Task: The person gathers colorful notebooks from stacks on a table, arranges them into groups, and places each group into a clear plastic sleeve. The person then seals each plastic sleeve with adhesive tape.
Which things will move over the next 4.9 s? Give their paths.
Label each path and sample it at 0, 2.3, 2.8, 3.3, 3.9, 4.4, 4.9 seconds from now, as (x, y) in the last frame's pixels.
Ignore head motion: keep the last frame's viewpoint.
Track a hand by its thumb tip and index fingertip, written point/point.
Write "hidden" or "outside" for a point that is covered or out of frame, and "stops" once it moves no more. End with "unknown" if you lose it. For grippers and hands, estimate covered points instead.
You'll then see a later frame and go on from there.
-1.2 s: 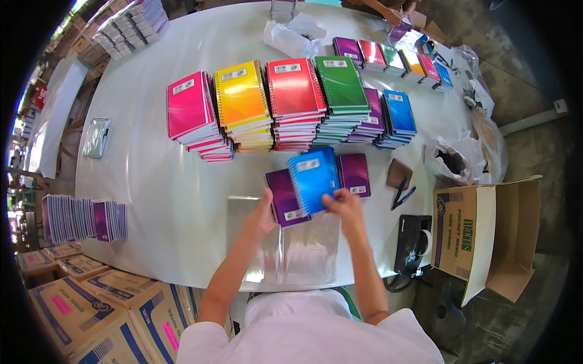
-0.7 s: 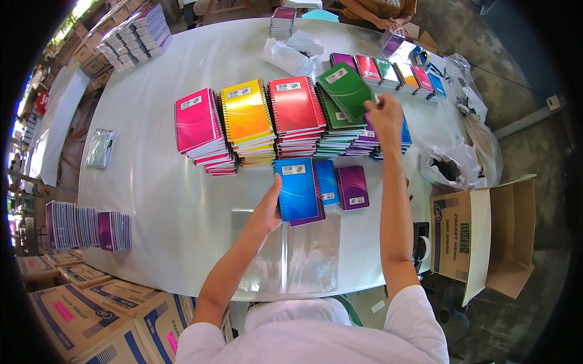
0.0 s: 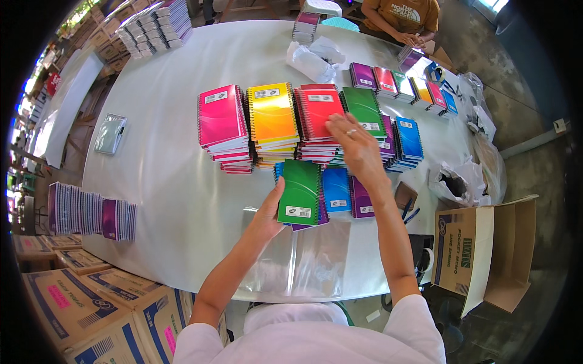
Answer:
bundle of assorted spiral notebooks: (301, 195) (294, 213) (321, 217) (333, 228) (321, 235) (316, 238) (318, 256)
red spiral notebook: (321, 112) (281, 187) hidden hidden hidden hidden hidden
yellow spiral notebook: (272, 112) (311, 207) hidden hidden hidden hidden hidden
pink spiral notebook: (220, 115) (294, 214) (307, 204) hidden hidden hidden hidden
blue spiral notebook: (336, 190) (344, 194) (327, 219) (353, 229) (339, 223) (332, 229) hidden
purple spiral notebook: (363, 197) (363, 197) (367, 196) (339, 229) (332, 237) (325, 242) hidden
blue spiral notebook: (409, 138) (409, 138) (409, 138) (409, 138) (408, 134) (429, 139) (328, 260)
left hand: (279, 177)/(301, 178) (278, 212)/(286, 204) (305, 213)/(312, 206) (304, 216)/(327, 212) (297, 224)/(313, 217) (288, 231)/(304, 223) (297, 248)/(316, 234)
right hand: (343, 141)/(331, 124) (344, 197)/(353, 197) (375, 204)/(385, 204) (354, 190)/(352, 180) (409, 142)/(420, 145) (430, 144)/(434, 141) (330, 243)/(339, 203)

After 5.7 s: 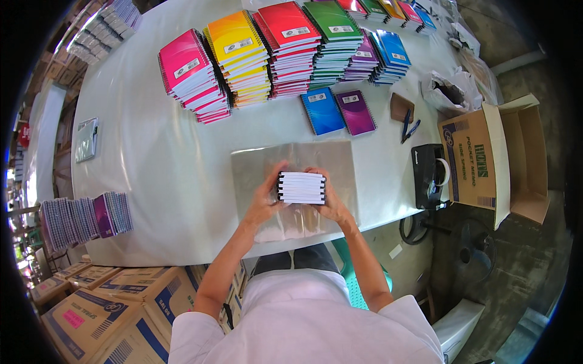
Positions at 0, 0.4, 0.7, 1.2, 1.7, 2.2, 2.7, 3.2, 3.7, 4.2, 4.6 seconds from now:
bundle of assorted spiral notebooks: (302, 187) (300, 186) (294, 187) (295, 191) (293, 192) (293, 192) (293, 192) (297, 187) (290, 189) stops
clear plastic sleeve: (293, 192) (293, 192) (293, 192) (293, 192) (289, 193) (288, 193) (287, 196) (301, 191) (289, 198) (278, 202) (277, 202)
left hand: (290, 202)/(280, 161) (285, 196)/(275, 169) (281, 187)/(274, 171) (281, 189)/(275, 175) (251, 206)/(253, 190) (251, 207)/(252, 190) (271, 205)/(265, 185) (309, 189)/(309, 180) (287, 189)/(265, 169) (284, 188)/(263, 173) (250, 234)/(233, 221)
right hand: (303, 203)/(309, 171) (304, 198)/(309, 170) (297, 192)/(310, 176) (298, 194)/(312, 178) (348, 191)/(356, 190) (355, 192)/(355, 192) (329, 198)/(346, 188) (343, 193)/(352, 186) (305, 206)/(295, 201) (315, 232)/(303, 225) (299, 202)/(291, 197)

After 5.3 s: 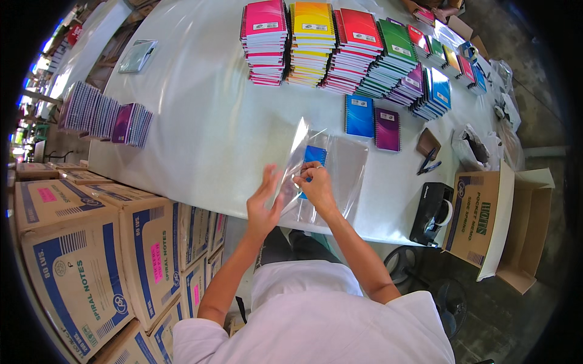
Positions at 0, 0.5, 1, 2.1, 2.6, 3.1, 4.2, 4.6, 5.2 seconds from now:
bundle of assorted spiral notebooks: (312, 169) (306, 173) (305, 175) (304, 176) (300, 172) (302, 172) (307, 177) (310, 177) (310, 174)
left hand: (279, 194)/(279, 167) (296, 168)/(323, 153) (296, 164)/(313, 169) (300, 169)/(336, 149) (296, 167)/(335, 141) (297, 168)/(336, 136) (296, 173)/(291, 150) (294, 187)/(287, 141) (273, 173)/(275, 145)
right hand: (296, 179)/(301, 180) (294, 183)/(301, 181) (295, 182)/(301, 179) (361, 208)/(356, 195) (433, 242)/(430, 240) (402, 228)/(406, 231) (304, 178)/(328, 164) (318, 195)/(333, 169) (341, 202)/(348, 183)

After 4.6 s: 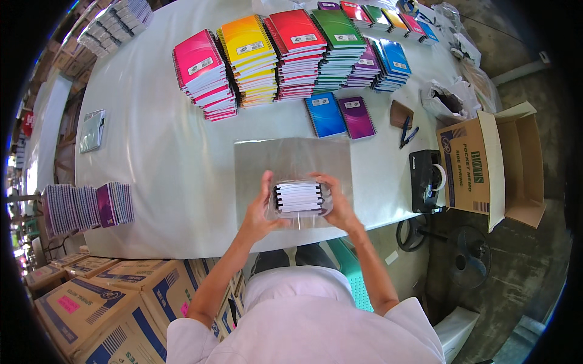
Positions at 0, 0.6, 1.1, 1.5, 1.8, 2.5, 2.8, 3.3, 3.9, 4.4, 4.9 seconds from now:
bundle of assorted spiral notebooks: (299, 197) (298, 196) (297, 191) (297, 192) (298, 193) (295, 194) (294, 194) (300, 194) (305, 199) (302, 197) (317, 184)
clear plastic sleeve: (299, 198) (298, 198) (297, 193) (297, 193) (298, 193) (295, 194) (294, 194) (300, 195) (305, 199) (302, 197) (317, 185)
left hand: (287, 211)/(265, 171) (263, 208)/(255, 181) (287, 207)/(292, 193) (291, 191)/(296, 175) (289, 194)/(300, 174) (275, 210)/(294, 189) (272, 209)/(294, 187) (282, 208)/(300, 188) (301, 209)/(309, 176) (261, 155)/(254, 132) (311, 211)/(305, 152)
right hand: (312, 208)/(317, 182) (336, 211)/(337, 192) (306, 207)/(306, 197) (305, 196)/(307, 185) (304, 197)/(300, 181) (433, 201)/(432, 204) (431, 218)/(429, 219) (315, 201)/(309, 209) (304, 211)/(300, 216) (277, 209)/(271, 196) (320, 200)/(326, 165)

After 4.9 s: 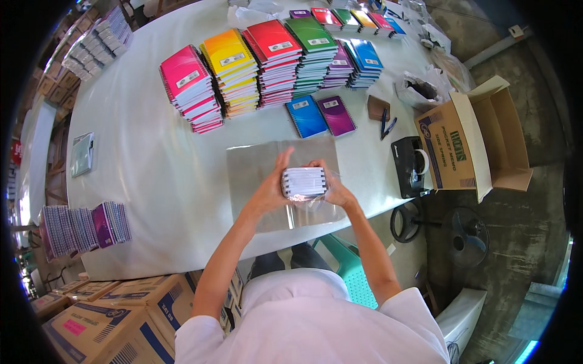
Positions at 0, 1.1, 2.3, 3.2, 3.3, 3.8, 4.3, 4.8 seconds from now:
bundle of assorted spiral notebooks: (303, 182) (293, 183) stops
clear plastic sleeve: (303, 183) (293, 184) stops
left hand: (301, 208)/(288, 153) (276, 207)/(273, 185) (283, 206)/(291, 184) (288, 184)/(291, 171) (288, 184)/(292, 173) (282, 202)/(296, 174) (275, 202)/(291, 178) (275, 201)/(293, 177)
right hand: (309, 196)/(309, 163) (322, 192)/(320, 175) (327, 192)/(322, 176) (300, 185)/(294, 170) (301, 185)/(293, 170) (310, 190)/(294, 187) (421, 184)/(417, 187) (396, 188)/(394, 188)

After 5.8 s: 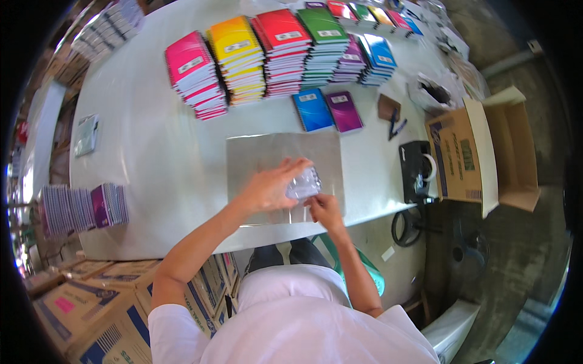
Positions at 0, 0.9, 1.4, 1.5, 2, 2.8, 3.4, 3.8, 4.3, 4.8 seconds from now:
bundle of assorted spiral notebooks: (302, 184) (101, 205) (103, 209) stops
clear plastic sleeve: (302, 184) (101, 205) (103, 209) stops
purple spiral notebook: (352, 50) (352, 50) (352, 50) (352, 50) (364, 59) (300, 126) (299, 120) (259, 115) hidden hidden
purple spiral notebook: (343, 111) (343, 111) (343, 111) (343, 111) (343, 111) (342, 114) (312, 135) (278, 136) (290, 142) (290, 121)
blue spiral notebook: (312, 110) (312, 110) (312, 110) (312, 110) (312, 110) (312, 110) (312, 110) (313, 112) (314, 132) (312, 109)
left hand: (296, 203)/(309, 164) (189, 286)/(176, 274) (187, 205)/(177, 186) (213, 173)/(206, 149) (340, 86)/(345, 92) (285, 119)/(295, 122) (306, 123)/(312, 123) (269, 126)/(274, 124) (281, 131)/(297, 132) (289, 95)/(301, 102)
right hand: (309, 197)/(306, 205) (97, 204)/(109, 185) (319, 121)/(310, 119) (359, 88)/(353, 80) (379, 90)/(376, 79) (359, 120)/(362, 119) (324, 141)/(328, 142) (323, 120)/(335, 115) (307, 114)/(295, 110) (359, 42)/(346, 30)

